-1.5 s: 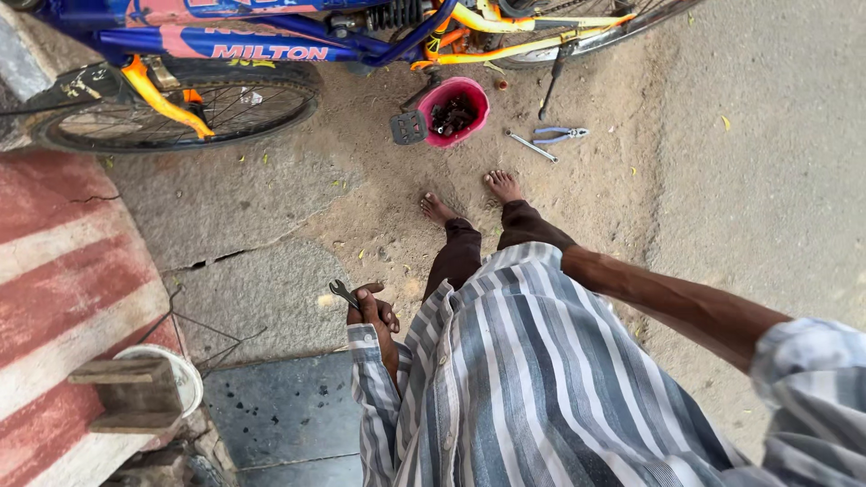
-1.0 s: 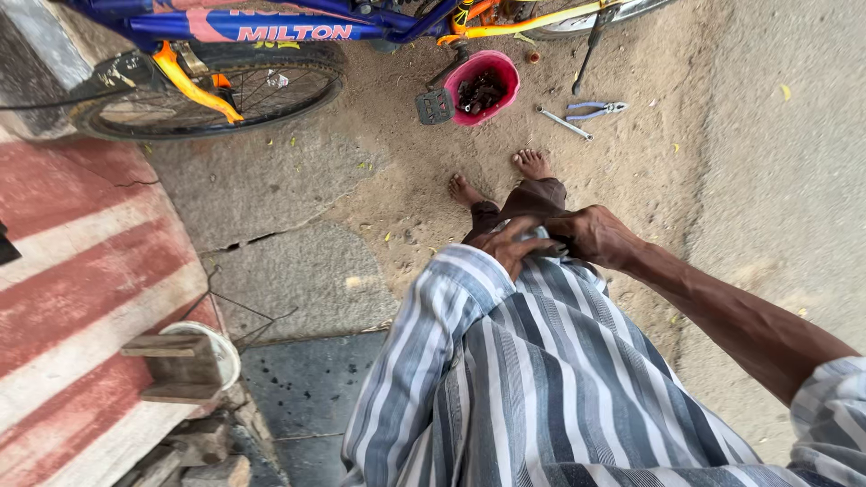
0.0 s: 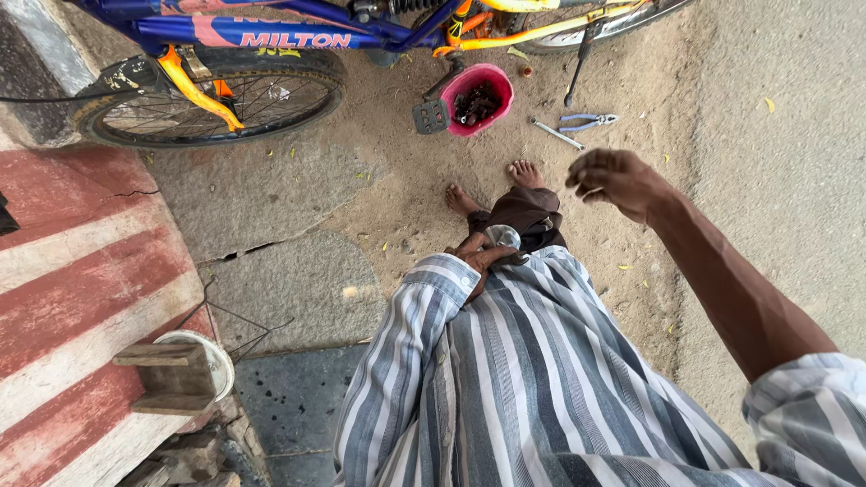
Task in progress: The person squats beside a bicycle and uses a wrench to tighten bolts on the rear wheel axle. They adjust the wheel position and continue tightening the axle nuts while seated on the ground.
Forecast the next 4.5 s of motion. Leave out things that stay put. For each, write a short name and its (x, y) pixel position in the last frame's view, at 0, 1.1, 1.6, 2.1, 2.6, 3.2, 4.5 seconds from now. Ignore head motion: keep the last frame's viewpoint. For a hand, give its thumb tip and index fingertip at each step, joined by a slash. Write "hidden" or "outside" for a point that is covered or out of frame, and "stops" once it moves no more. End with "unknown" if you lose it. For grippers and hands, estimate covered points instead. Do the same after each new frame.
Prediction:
dark metal wrench: (514, 257) hidden hidden hidden hidden hidden (613, 102)
left hand: (468, 269)/(512, 252) (436, 305)/(458, 273) (438, 278)/(457, 254) (397, 176)/(409, 152) (429, 193)/(435, 173) (453, 220)/(451, 218) (605, 97)/(591, 85)
right hand: (573, 184)/(564, 180) (520, 267)/(511, 270) (519, 258)/(511, 258) unknown

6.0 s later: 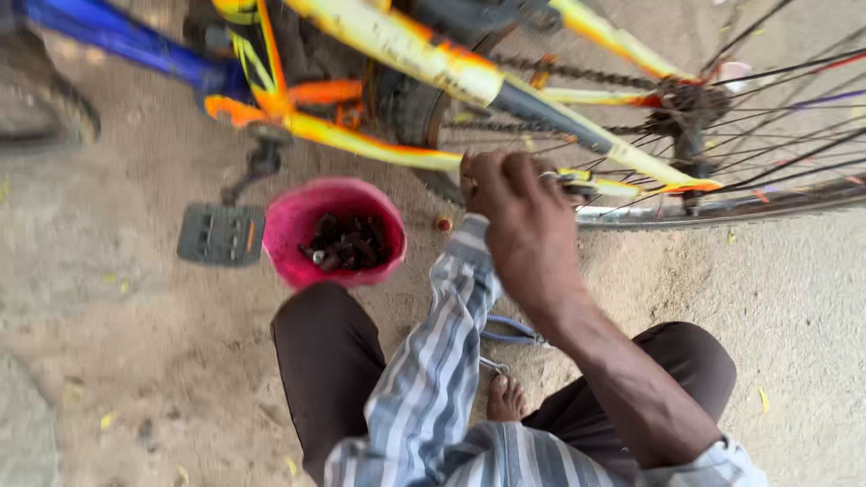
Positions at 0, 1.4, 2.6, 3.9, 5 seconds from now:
dark metal wrench: (575, 189) (661, 184) hidden (664, 182) (762, 194)
left hand: (483, 207)/(483, 184) (586, 197)/(553, 167) (578, 197)/(548, 171) (586, 202)/(555, 167) (586, 205)/(556, 172)
right hand: (512, 176)/(489, 132) (690, 208)/(700, 204) (532, 200)/(524, 176) (704, 205)/(714, 202) (756, 211)/(764, 208)

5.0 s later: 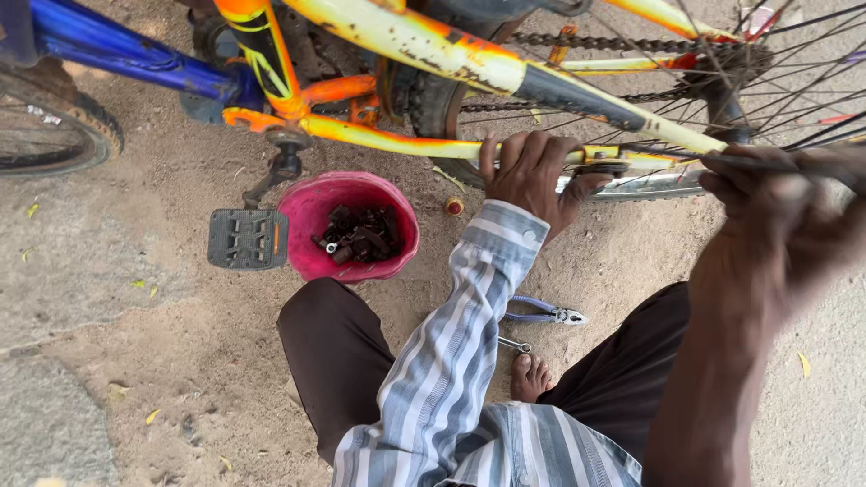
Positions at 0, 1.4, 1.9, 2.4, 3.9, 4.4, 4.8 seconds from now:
dark metal wrench: (785, 165) hidden (721, 154) hidden hidden (753, 137) (718, 149)
left hand: (604, 184)/(572, 151) (598, 172)/(579, 145) (616, 178)/(581, 145) (605, 178)/(568, 144) (625, 172)/(591, 144) stops
right hand: (779, 183)/(787, 178) (590, 177)/(572, 159) (741, 179)/(754, 173) (572, 161)/(555, 135) (588, 167)/(561, 147) (804, 165)/(821, 140) (764, 166)/(770, 163)

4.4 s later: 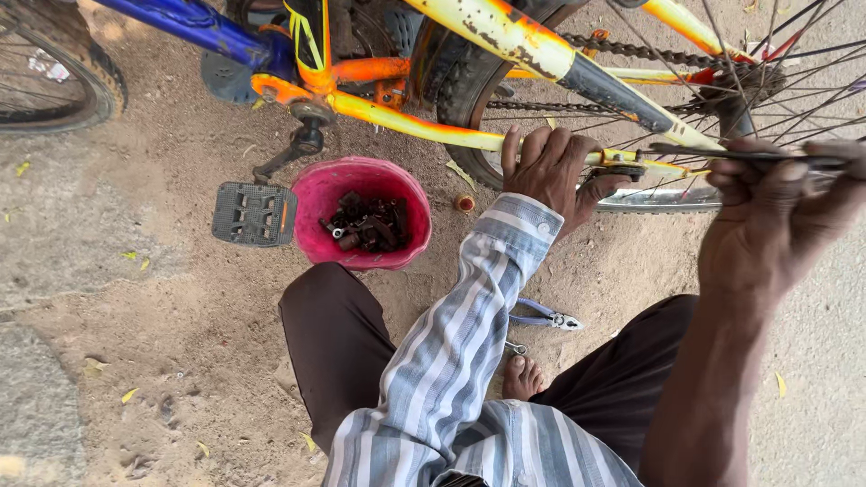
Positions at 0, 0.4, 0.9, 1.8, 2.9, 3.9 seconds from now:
dark metal wrench: (744, 156) (712, 164) (662, 155) (680, 152) (701, 155) (722, 152)
left hand: (622, 188)/(591, 155) (622, 186)/(593, 152) (620, 183)/(590, 150) (624, 181)/(593, 151) (599, 182)/(569, 150) (618, 185)/(581, 151)
right hand: (789, 184)/(805, 162) (753, 183)/(759, 181) (663, 150)/(645, 152) (683, 167)/(688, 167) (766, 166)/(752, 161) (772, 173)/(763, 170)

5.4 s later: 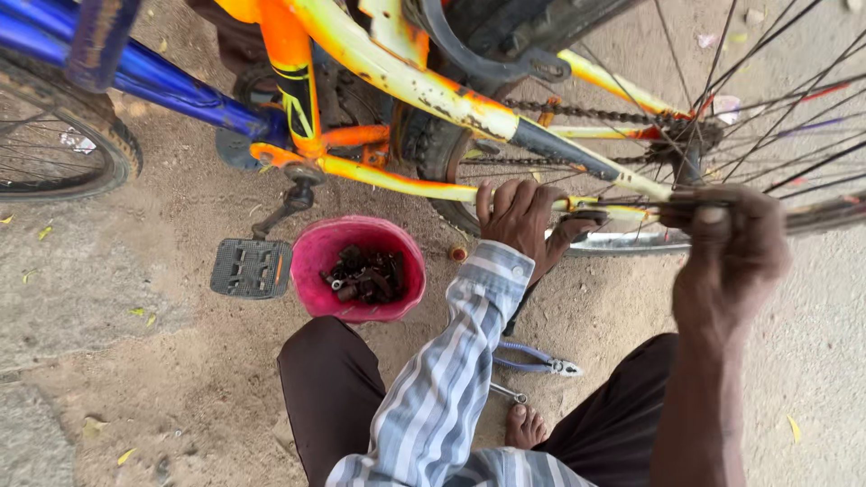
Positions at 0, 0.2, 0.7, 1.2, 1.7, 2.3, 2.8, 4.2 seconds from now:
dark metal wrench: (656, 204) (628, 200) (664, 198) (662, 200) (661, 201) (649, 197) hidden (648, 200)
left hand: (591, 229)/(559, 198) (583, 229)/(550, 203) (595, 224)/(559, 196) (574, 210)/(548, 185) (595, 224)/(561, 195) (604, 229)/(570, 197) (606, 229)/(569, 203) (599, 225)/(565, 197)
right hand: (717, 208)/(709, 205) (642, 202)/(644, 192) (716, 215)/(710, 208) (525, 190)/(522, 172) (702, 217)/(700, 207) (698, 206)/(695, 204) (556, 204)/(539, 173) (693, 210)/(690, 211)

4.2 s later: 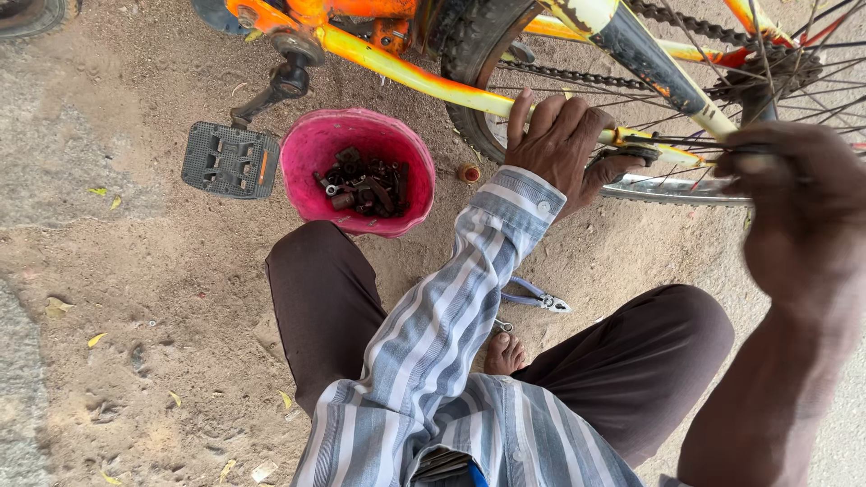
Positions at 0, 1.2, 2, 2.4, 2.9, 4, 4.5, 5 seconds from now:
dark metal wrench: (704, 145) (728, 132) (726, 131) (723, 129) (718, 127) hidden (724, 133) (747, 104)
left hand: (637, 167)/(604, 128) (642, 164)/(607, 127) (646, 154)/(607, 117) (618, 133)/(580, 100) (640, 153)/(602, 115) (620, 150)/(590, 116) (638, 157)/(605, 121) (638, 149)/(599, 118)
right hand: (755, 165)/(747, 165) (772, 144)/(765, 150) (778, 170)/(771, 166) (537, 109)/(557, 80) (772, 160)/(763, 155) (682, 91)/(656, 51) (782, 153)/(777, 147) (751, 122)/(727, 96)

